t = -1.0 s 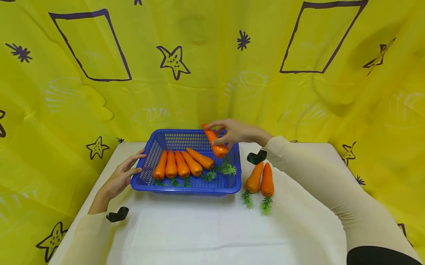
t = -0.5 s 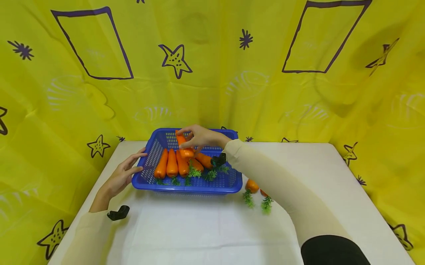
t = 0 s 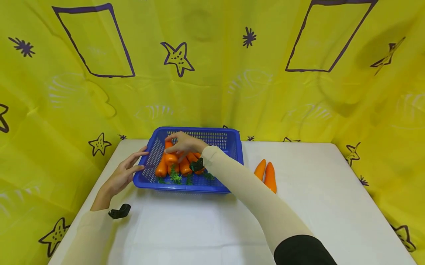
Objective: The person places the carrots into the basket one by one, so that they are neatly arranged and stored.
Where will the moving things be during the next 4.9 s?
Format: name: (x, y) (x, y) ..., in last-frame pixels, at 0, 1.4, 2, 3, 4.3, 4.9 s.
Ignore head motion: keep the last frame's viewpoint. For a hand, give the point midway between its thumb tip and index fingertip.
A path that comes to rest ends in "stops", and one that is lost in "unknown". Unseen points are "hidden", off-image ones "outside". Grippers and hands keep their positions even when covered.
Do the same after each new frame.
right hand: (167, 147) (166, 151) (171, 147) (222, 150) (267, 170) (270, 172)

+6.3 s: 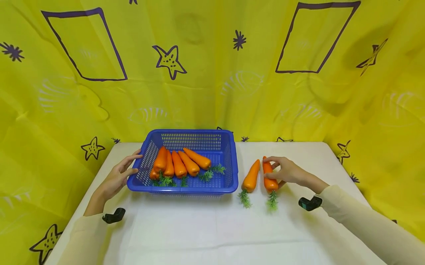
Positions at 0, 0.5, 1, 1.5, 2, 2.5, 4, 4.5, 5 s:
orange carrot with green leaves: (270, 176) (277, 158) (274, 150) (259, 143) (224, 140) (194, 144) (172, 160) stops
right hand: (267, 169) (275, 154) (274, 146) (257, 139) (221, 134) (189, 138) (168, 155) (169, 156) (173, 154)

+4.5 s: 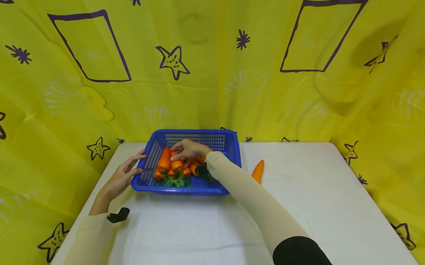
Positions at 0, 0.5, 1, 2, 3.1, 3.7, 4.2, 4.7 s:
orange carrot with green leaves: (258, 172) (258, 172) (258, 172) (258, 172) (257, 182) stops
right hand: (173, 156) (176, 155) (188, 148) (258, 154) (257, 173) (254, 174) stops

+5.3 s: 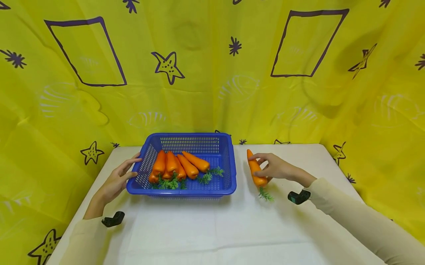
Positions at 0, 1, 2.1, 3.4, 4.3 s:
orange carrot with green leaves: (257, 171) (268, 145) (232, 138) (186, 158) (183, 162)
right hand: (255, 168) (269, 143) (229, 135) (181, 154) (178, 159)

